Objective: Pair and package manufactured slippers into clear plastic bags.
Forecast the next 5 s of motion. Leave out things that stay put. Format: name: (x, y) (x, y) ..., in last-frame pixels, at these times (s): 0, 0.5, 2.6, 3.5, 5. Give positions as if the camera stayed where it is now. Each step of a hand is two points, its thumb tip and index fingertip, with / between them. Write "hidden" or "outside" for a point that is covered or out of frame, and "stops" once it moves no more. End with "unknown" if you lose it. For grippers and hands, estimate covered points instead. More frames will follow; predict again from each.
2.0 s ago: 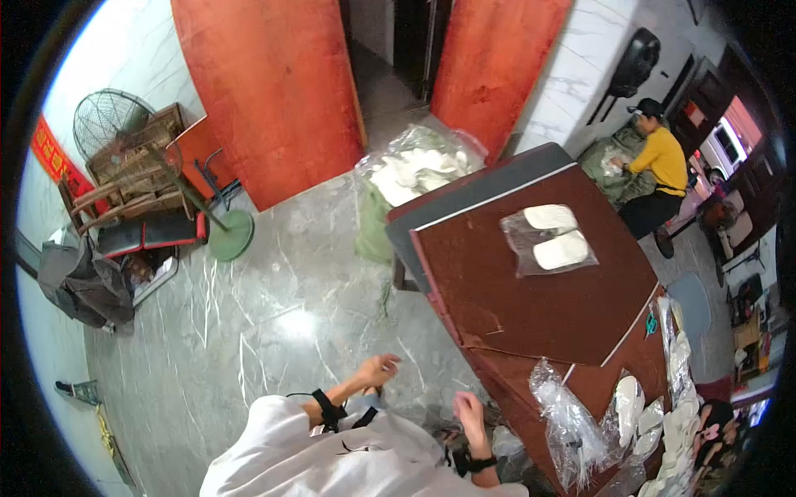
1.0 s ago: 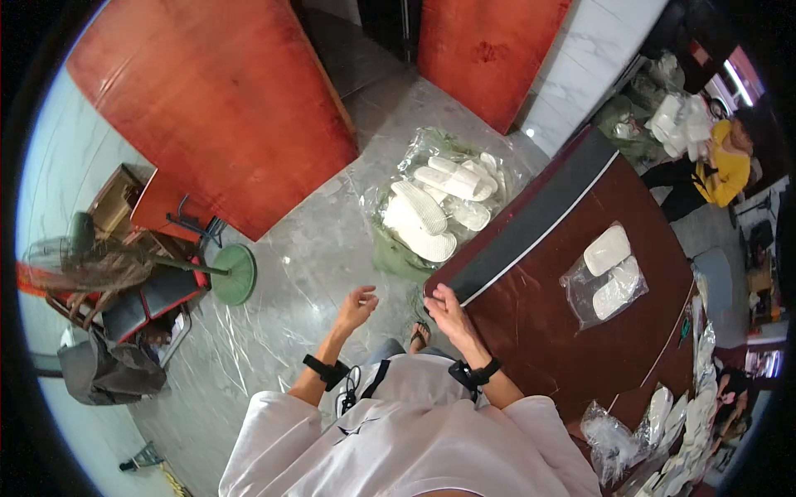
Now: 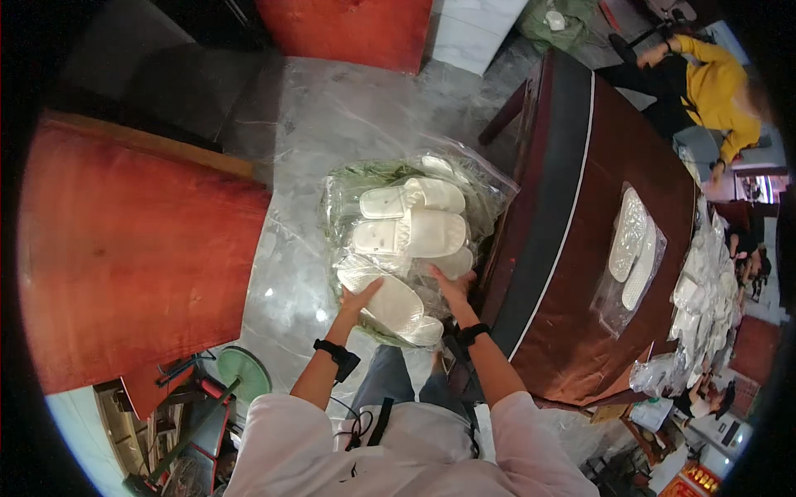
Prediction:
green woven sack: (404, 242) (404, 242) (404, 242) (404, 242) (397, 259)
bagged pair of white slippers: (392, 304) (387, 307) (657, 316) (663, 314) (663, 314)
left hand: (379, 282)/(353, 278) (377, 288)/(358, 287) (668, 332)/(673, 313) (364, 273)/(326, 270) (353, 353)/(354, 360)
right hand: (429, 267)/(469, 266) (430, 273)/(473, 270) (633, 357)/(648, 352) (444, 228)/(476, 219) (401, 363)/(401, 358)

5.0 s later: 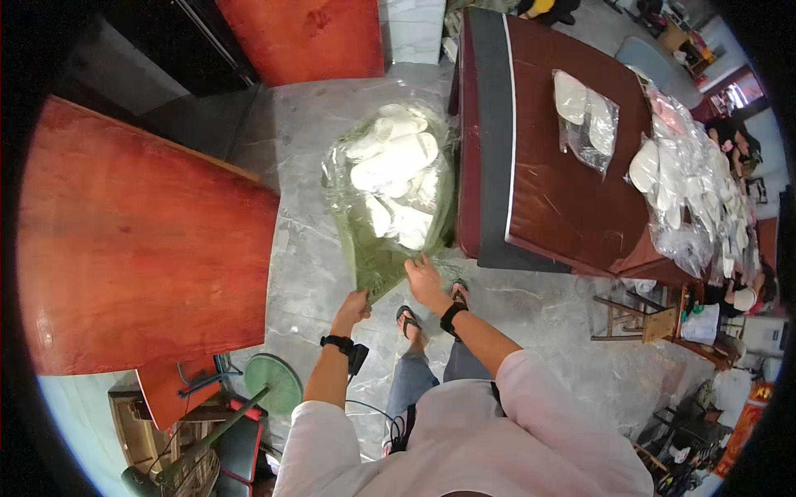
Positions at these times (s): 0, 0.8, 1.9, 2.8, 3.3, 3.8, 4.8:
green woven sack: (389, 193) (369, 276) (462, 348) (538, 328) (562, 313) (570, 313) (565, 320)
bagged pair of white slippers: (392, 152) (392, 152) (392, 152) (392, 152) (392, 152) (392, 152) (582, 341)
left hand: (366, 286)/(369, 297) (390, 371)/(398, 377) (515, 384)/(521, 389) (581, 353)/(587, 357) (608, 332)/(611, 331) (621, 337)/(621, 345) (570, 361)/(554, 355)
right hand: (412, 274)/(410, 267) (430, 335)/(426, 331) (550, 343)/(545, 342) (626, 318)/(622, 318) (653, 296)/(649, 296) (655, 298)/(651, 295) (605, 351)/(592, 344)

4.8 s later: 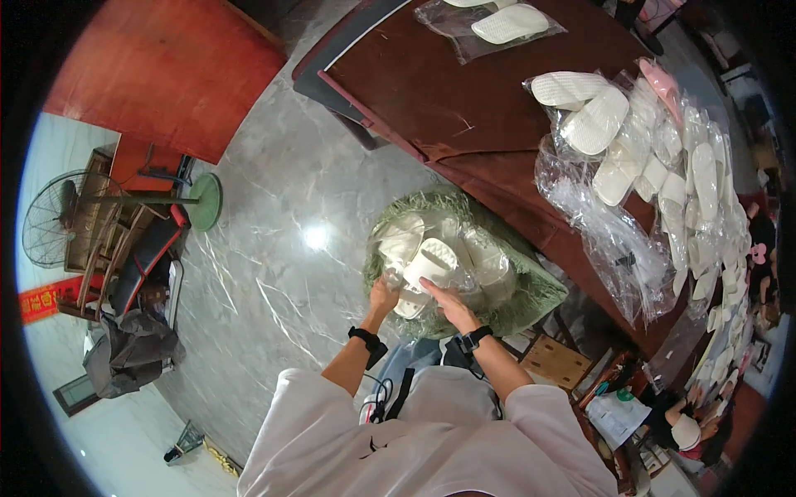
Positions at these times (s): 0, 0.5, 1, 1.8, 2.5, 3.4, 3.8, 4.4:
bagged pair of white slippers: (417, 263) (454, 269) (562, 264) (661, 225) (653, 233) stops
left hand: (403, 289)/(390, 268) (420, 295)/(429, 286) (526, 290)/(534, 267) (448, 273)/(447, 265) (419, 268)/(409, 252) (655, 154)/(641, 124) unknown
right hand: (428, 287)/(431, 282) (462, 282)/(466, 279) (579, 269)/(569, 259) (658, 235)/(649, 228) (516, 292)/(523, 278) (685, 271)/(695, 270) (677, 272)/(686, 268) (673, 295)/(679, 289)

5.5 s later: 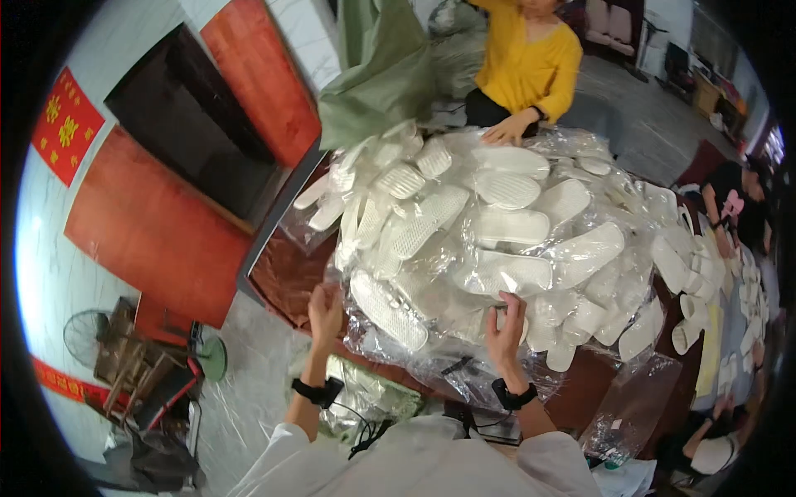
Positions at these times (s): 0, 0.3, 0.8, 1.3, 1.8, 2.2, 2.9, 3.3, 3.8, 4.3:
small wooden chair: (498, 456) (498, 456) (498, 456) (498, 456) (498, 456) (498, 456) (516, 463) (531, 467) (531, 467) hidden
left hand: (338, 288)/(335, 284) (374, 370)/(359, 363) (403, 342)/(386, 332) (371, 370)/(372, 360) (373, 413)/(377, 406) (384, 419)/(389, 412) (403, 410)/(407, 404) (452, 411)/(453, 406) (467, 415)/(464, 414) (445, 394)/(446, 389)
right hand: (492, 312)/(503, 294) (512, 288)/(546, 271) (485, 294)/(514, 274) (520, 435)/(521, 426) outside outside (550, 486)/(556, 484) (610, 439)/(628, 431) (600, 442)/(605, 435) (537, 444)/(539, 438)

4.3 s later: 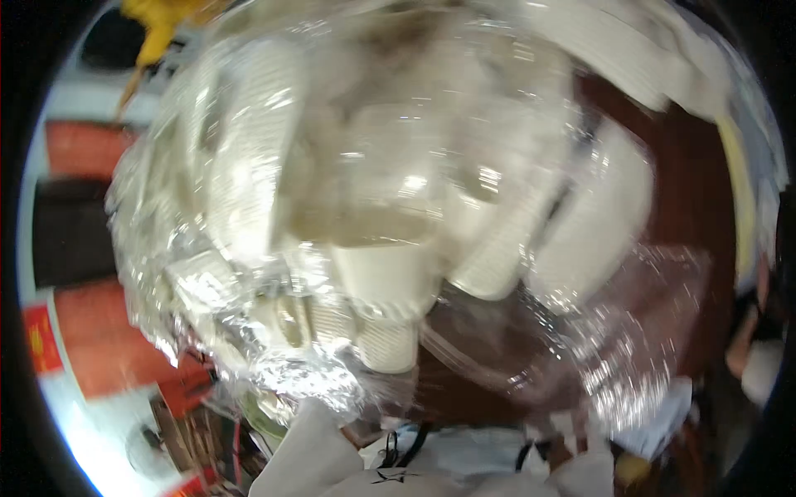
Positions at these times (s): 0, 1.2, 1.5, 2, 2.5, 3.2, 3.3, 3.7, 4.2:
bagged pair of white slippers: hidden (146, 328) (146, 328) (146, 328) (143, 302) (125, 418) (123, 432) (135, 446) (195, 321)
left hand: (355, 366)/(360, 355) (404, 403)/(407, 392) (219, 394)/(177, 377) (172, 275)/(122, 277) (169, 280)/(155, 276) (127, 387)/(118, 379) (121, 392)/(112, 382) (110, 391)/(105, 382) (163, 318)/(166, 308)
right hand: (520, 366)/(521, 357) (533, 312)/(529, 300) (527, 351)/(525, 339) (521, 387)/(522, 374) (504, 400)/(502, 387) (496, 411)/(492, 398) (493, 413)/(490, 402) (434, 440)/(419, 435) (376, 419)/(356, 404)

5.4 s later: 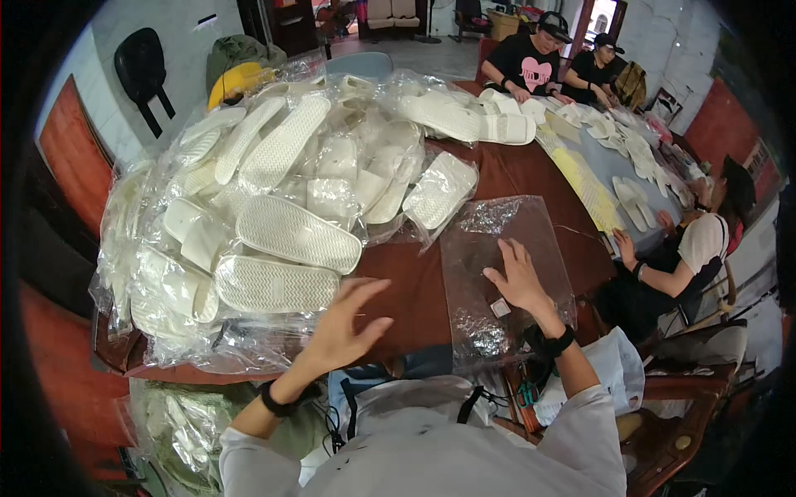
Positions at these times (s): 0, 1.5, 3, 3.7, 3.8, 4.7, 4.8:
bagged pair of white slippers: (433, 190) (434, 212) (378, 189) (354, 164) (352, 153) (356, 187) (355, 179)
left hand: (386, 324)/(384, 282) (357, 133)/(389, 109) (346, 126)/(309, 100) (319, 63)/(318, 68) (320, 51)/(319, 55) (315, 80)/(303, 76) (321, 67)/(310, 63)
right hand: (489, 270)/(503, 240) (480, 217)/(453, 218) (434, 143)/(431, 137) (421, 220)/(425, 206) (417, 231)/(422, 213) (405, 223)/(403, 207) (409, 221)/(409, 210)

